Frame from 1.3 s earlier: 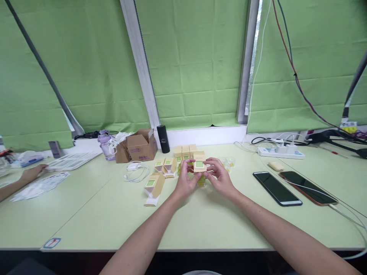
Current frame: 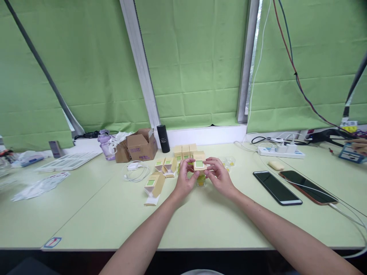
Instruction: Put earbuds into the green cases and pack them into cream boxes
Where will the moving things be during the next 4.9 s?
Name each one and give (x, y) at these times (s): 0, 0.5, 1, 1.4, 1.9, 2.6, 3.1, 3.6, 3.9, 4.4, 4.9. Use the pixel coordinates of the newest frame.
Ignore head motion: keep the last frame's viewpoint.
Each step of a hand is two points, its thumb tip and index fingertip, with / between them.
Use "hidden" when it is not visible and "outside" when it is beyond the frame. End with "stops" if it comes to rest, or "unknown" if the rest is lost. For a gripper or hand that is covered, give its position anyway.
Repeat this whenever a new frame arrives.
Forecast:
cream box with green label: (200, 163) (199, 163) (199, 163) (199, 163) (199, 163) (197, 158) (191, 159) (189, 163) (191, 167) (198, 177) (199, 178)
green earbud case with clear lid: (201, 180) (201, 180) (201, 180) (201, 180) (201, 180) (201, 180) (201, 180) (201, 180) (204, 178) (208, 177) (210, 176)
left hand: (200, 170)/(195, 162) (200, 170)/(195, 162) (199, 169)/(195, 162) (199, 170)/(195, 162) (199, 170)/(195, 162) (194, 166)/(193, 160) (195, 166)/(189, 161) (189, 166)/(184, 161) (190, 172)/(187, 163) (194, 182)/(196, 171) (192, 172)/(192, 170)
right hand: (206, 171)/(203, 164) (206, 171)/(203, 164) (206, 170)/(203, 164) (206, 170)/(203, 164) (206, 170)/(203, 164) (202, 175)/(199, 163) (201, 184)/(194, 168) (203, 183)/(200, 170) (208, 180)/(205, 174) (212, 179)/(209, 174) (214, 178)/(211, 174)

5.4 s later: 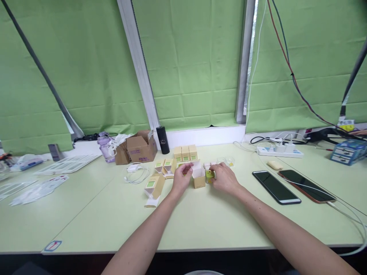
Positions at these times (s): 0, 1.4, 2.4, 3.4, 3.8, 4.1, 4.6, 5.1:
cream box with green label: (199, 179) (202, 183) stops
green earbud case with clear lid: (209, 176) (209, 159) (204, 166) (202, 176) (202, 176) stops
left hand: (193, 170)/(193, 166) (192, 180)/(197, 167) stops
right hand: (214, 179)/(211, 174) (211, 163)/(211, 155) (207, 170)/(204, 162) (207, 180)/(203, 174) (206, 175)/(204, 176) (204, 176)/(203, 177) (204, 177)/(203, 179) (206, 174)/(202, 176)

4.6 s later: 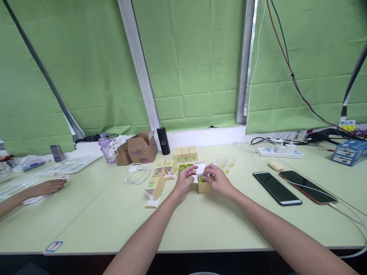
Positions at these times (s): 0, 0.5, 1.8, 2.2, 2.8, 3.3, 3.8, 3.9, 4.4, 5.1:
left hand: (193, 181)/(198, 168) (193, 180)/(198, 168) (199, 177)/(198, 168) (203, 176)/(198, 169) stops
right hand: (204, 178)/(203, 180) (207, 174)/(203, 177) (214, 176)/(210, 167) (215, 177)/(210, 167) (211, 176)/(208, 167) (207, 175)/(207, 169) (205, 176)/(206, 169) (205, 176)/(205, 170) (206, 175)/(206, 169) (208, 172)/(207, 171)

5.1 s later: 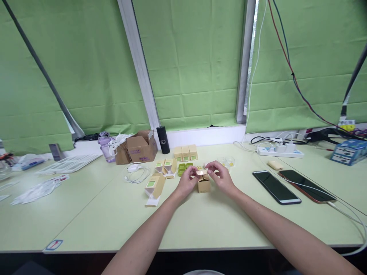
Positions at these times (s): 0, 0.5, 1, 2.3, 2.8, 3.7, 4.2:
right hand: (208, 171)/(207, 170) (207, 176)/(207, 175) (207, 180)/(207, 178) (208, 172)/(209, 172) (207, 176)/(207, 171) (209, 183)/(206, 169) (207, 182)/(205, 167)

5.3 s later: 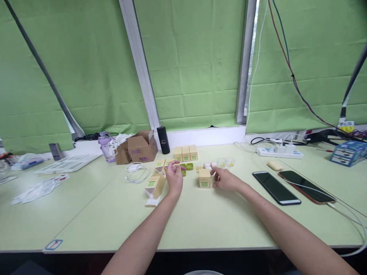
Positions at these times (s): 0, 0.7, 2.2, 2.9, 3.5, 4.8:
cream box with green label: (205, 179) (204, 175) (201, 152) stops
left hand: (181, 167)/(179, 164) (181, 166)/(178, 163) (185, 169)/(184, 165) (187, 170)/(186, 166) (190, 172)/(191, 171) (178, 176)/(183, 178)
right hand: (215, 186)/(211, 177) (207, 177)/(205, 164) (204, 156)/(202, 153) (202, 157)/(200, 153) (201, 178)/(200, 179) (204, 181)/(204, 184)

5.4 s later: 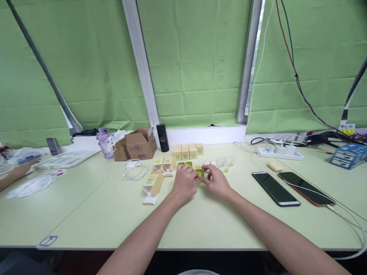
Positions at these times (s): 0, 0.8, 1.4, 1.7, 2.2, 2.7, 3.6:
left hand: (195, 177)/(198, 181) (195, 175)/(198, 166) (196, 173)/(197, 165) (195, 171)/(196, 164) (196, 169)/(194, 167) (194, 168)/(196, 172) (197, 174)/(197, 165)
right hand: (201, 179)/(201, 169) (203, 175)/(203, 167) (203, 172)/(204, 162) (204, 170)/(204, 162) (203, 175)/(202, 162) (203, 174)/(203, 164) (204, 171)/(204, 165)

